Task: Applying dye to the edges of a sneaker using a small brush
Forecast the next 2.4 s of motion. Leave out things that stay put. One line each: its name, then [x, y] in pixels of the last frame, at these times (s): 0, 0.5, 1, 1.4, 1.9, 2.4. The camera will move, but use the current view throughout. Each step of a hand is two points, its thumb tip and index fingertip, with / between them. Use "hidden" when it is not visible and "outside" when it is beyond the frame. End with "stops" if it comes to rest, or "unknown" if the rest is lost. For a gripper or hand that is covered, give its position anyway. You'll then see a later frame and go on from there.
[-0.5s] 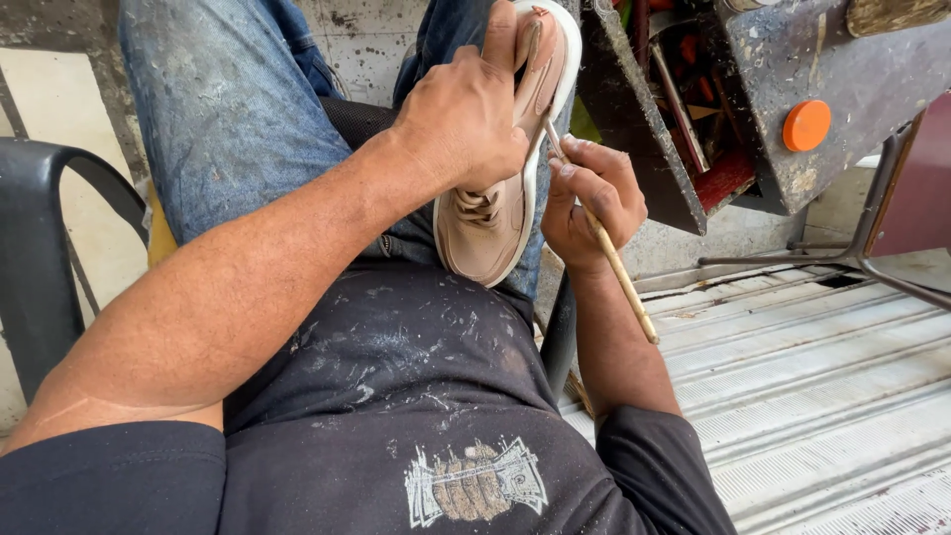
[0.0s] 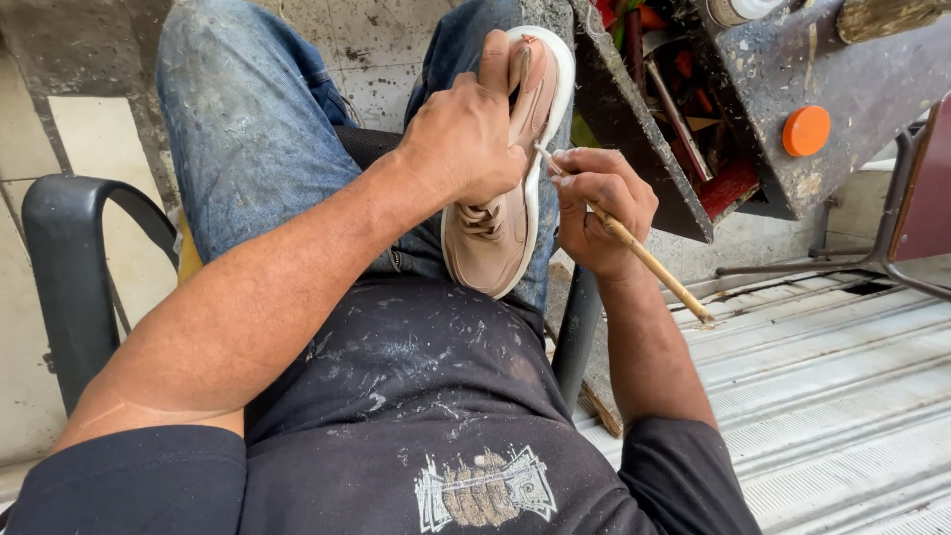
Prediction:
beige sneaker with white sole: [510, 166] [508, 170] [512, 187] stops
small wooden-handled brush: [624, 238] [625, 192] [604, 160] [604, 165] [609, 141] [614, 116]
left hand: [514, 148]/[495, 28] [526, 134]/[544, 58] [546, 126]/[501, 45] [528, 147]/[497, 35] [543, 104]/[487, 81] [529, 109]/[518, 27]
right hand: [563, 178]/[568, 191] [552, 181]/[560, 183] [545, 176]/[555, 174] [546, 181]/[553, 179] [594, 202]/[590, 201] [563, 150]/[563, 137]

